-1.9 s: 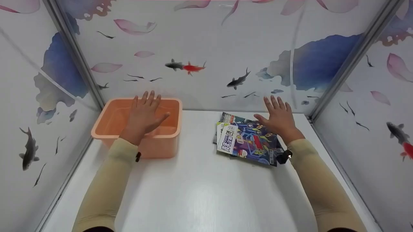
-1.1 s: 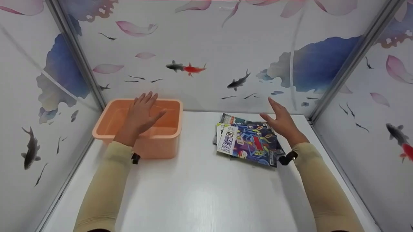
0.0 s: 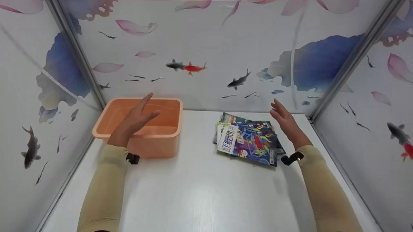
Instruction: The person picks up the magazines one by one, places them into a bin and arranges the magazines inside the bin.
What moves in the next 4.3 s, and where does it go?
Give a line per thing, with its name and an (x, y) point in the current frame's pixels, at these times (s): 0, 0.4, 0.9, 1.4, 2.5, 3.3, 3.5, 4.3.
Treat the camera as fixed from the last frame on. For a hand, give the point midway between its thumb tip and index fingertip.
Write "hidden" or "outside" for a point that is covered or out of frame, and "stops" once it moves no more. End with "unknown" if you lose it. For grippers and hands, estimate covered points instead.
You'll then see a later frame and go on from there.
left hand: (160, 104) (157, 106) (144, 109) (132, 113) (120, 119) (117, 120) stops
right hand: (275, 107) (275, 107) (277, 110) (282, 115) (285, 121) unknown

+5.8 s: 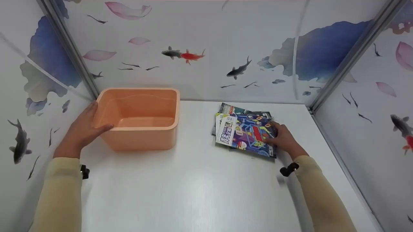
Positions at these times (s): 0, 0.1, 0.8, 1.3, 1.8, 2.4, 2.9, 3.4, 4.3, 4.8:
colorful purple-blue magazine: (245, 135) (245, 136) (245, 136) (245, 136) (243, 135) (244, 133) (245, 131) (246, 128) (244, 119) (241, 113)
right hand: (269, 131) (269, 131) (270, 130) (270, 130) (267, 129) (267, 128) (269, 127) (270, 124) (269, 116) (267, 110)

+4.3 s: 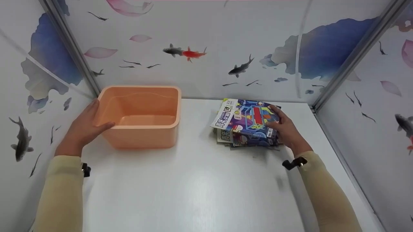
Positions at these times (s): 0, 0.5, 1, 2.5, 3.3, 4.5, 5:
colorful purple-blue magazine: (245, 117) (243, 111) (241, 106) (225, 96) (212, 93) (188, 94) (180, 93)
right hand: (271, 114) (269, 109) (269, 105) (254, 93) (242, 89) (218, 89) (210, 87)

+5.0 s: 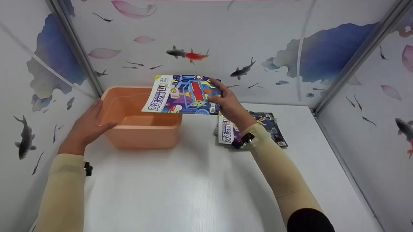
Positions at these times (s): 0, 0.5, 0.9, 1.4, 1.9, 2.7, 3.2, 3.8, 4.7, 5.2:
colorful purple-blue magazine: (183, 94) (172, 94) (165, 95) (158, 97) (153, 101) (144, 104) (138, 103) (139, 104) (139, 106) (141, 107)
right hand: (212, 89) (201, 88) (194, 88) (186, 89) (178, 91) (167, 93) (161, 93) stops

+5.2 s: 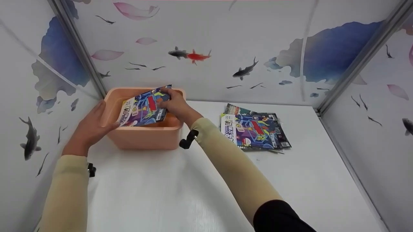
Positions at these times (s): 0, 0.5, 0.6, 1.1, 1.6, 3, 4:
colorful purple-blue magazine: (143, 108) (147, 109) (148, 109) (146, 110) (150, 117) (154, 121) (154, 121)
right hand: (162, 97) (161, 99) (160, 101) (158, 101) (156, 102) (210, 108) (254, 126)

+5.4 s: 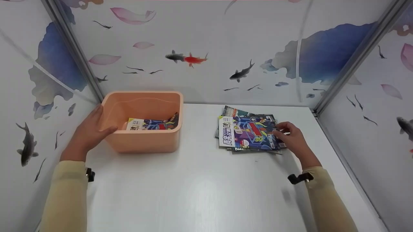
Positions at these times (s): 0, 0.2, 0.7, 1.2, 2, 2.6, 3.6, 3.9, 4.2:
right hand: (276, 130) (277, 129) (276, 131) (274, 132) (270, 136) stops

